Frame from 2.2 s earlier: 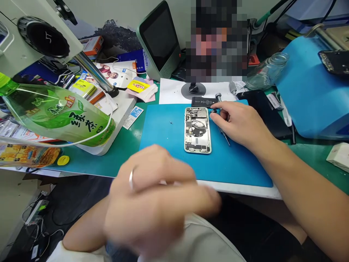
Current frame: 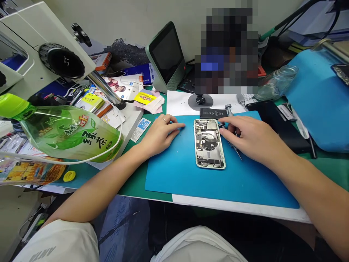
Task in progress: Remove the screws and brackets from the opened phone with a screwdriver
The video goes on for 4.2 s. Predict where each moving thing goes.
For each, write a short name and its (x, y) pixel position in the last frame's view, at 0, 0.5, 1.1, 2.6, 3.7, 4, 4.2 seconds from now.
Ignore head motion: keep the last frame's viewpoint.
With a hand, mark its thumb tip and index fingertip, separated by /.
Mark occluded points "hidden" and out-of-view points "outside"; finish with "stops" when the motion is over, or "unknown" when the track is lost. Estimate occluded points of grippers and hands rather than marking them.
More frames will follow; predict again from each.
left hand: (178, 129)/(185, 126) (177, 127)/(178, 129) (175, 126)/(174, 130) (174, 122)/(172, 127) (159, 109)/(157, 116) (169, 120)/(170, 122) (170, 124)/(171, 127)
right hand: (220, 129)/(217, 122) (220, 129)/(217, 122) (221, 128)/(217, 122) (239, 114)/(232, 109) unknown

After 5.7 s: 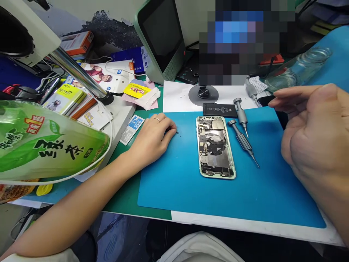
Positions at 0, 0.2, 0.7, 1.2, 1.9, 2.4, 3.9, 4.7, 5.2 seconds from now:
small metal bracket: hidden hidden (177, 131) hidden hidden (210, 159) (209, 160) (205, 160) (209, 161)
left hand: (174, 128)/(174, 132) (174, 128)/(173, 132) (173, 128)/(172, 132) (177, 130)/(177, 135) (204, 157)/(201, 161) (195, 155)/(192, 154) (189, 170)/(201, 164) (194, 168)/(202, 161) (195, 155)/(197, 153)
right hand: (323, 83)/(276, 90) (314, 86)/(273, 92) (309, 87)/(266, 95) (254, 117)/(244, 116) (212, 163)/(209, 172) (216, 163)/(213, 161) (218, 161)/(214, 157) (210, 164)/(207, 161) (208, 164)/(203, 160)

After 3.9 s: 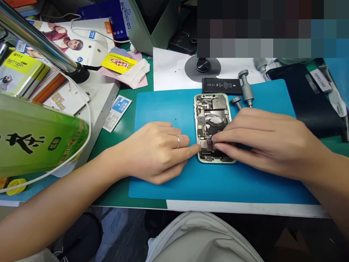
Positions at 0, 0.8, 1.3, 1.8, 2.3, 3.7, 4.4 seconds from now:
small metal bracket: (210, 144) (205, 144) (210, 145) (217, 145) (222, 153) (219, 151) (215, 143)
left hand: (186, 157)/(200, 148) (192, 154)/(202, 146) (193, 140)/(196, 137) (201, 141)/(207, 138) (236, 157)/(225, 156) (216, 152)/(213, 161) (211, 142)/(205, 153)
right hand: (220, 145)/(216, 141) (210, 148)/(208, 145) (209, 149)/(203, 144) (218, 138)/(218, 140) (232, 149)/(224, 153) (228, 148)/(225, 149) (225, 149)/(222, 148)

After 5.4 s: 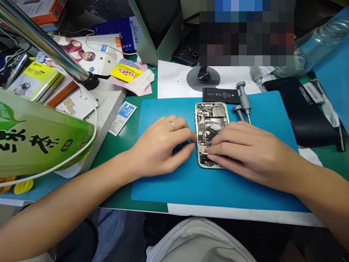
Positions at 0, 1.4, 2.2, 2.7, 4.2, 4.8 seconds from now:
left hand: (193, 143)/(195, 144) (189, 159)/(205, 156) (191, 160)/(204, 155) stops
right hand: (212, 156)/(211, 154) (211, 153)/(208, 148) (213, 149)/(211, 145) stops

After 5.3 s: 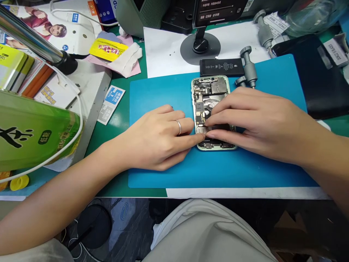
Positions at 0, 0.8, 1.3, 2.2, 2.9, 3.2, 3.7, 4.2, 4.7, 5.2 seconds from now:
grey precision screwdriver: (249, 68) (249, 68) (249, 68) (249, 68) (249, 68) (249, 68) (261, 56) (259, 49) outside (275, 76)
small metal bracket: (206, 130) (207, 128) (207, 128) (206, 119) hidden hidden hidden hidden hidden hidden
left hand: (190, 142)/(203, 136) (192, 143)/(203, 136) (191, 142)/(203, 136) (187, 124)/(200, 117) (170, 94)/(177, 102) (158, 86)/(169, 86) (157, 88)/(168, 85) (158, 88)/(168, 86) (159, 88)/(167, 92) (163, 89)/(170, 95)
right hand: (212, 131)/(208, 125) (213, 129)/(209, 124) (213, 126)/(210, 124) (268, 64)/(255, 69) (242, 96)/(241, 81) (247, 80)/(240, 79) (251, 73)/(251, 72) (252, 60)/(254, 55) unknown

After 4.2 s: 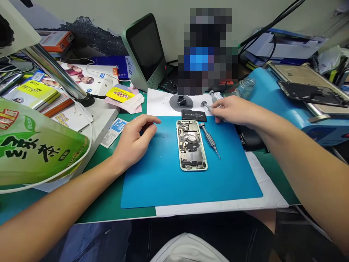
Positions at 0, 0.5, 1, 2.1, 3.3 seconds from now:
grey precision screwdriver: (211, 110) (222, 107) (209, 130) (173, 126) (171, 137)
right hand: (208, 115)/(209, 111) (216, 109)/(216, 105) (201, 137)/(194, 126) (169, 137)/(168, 114) (169, 147)/(164, 124)

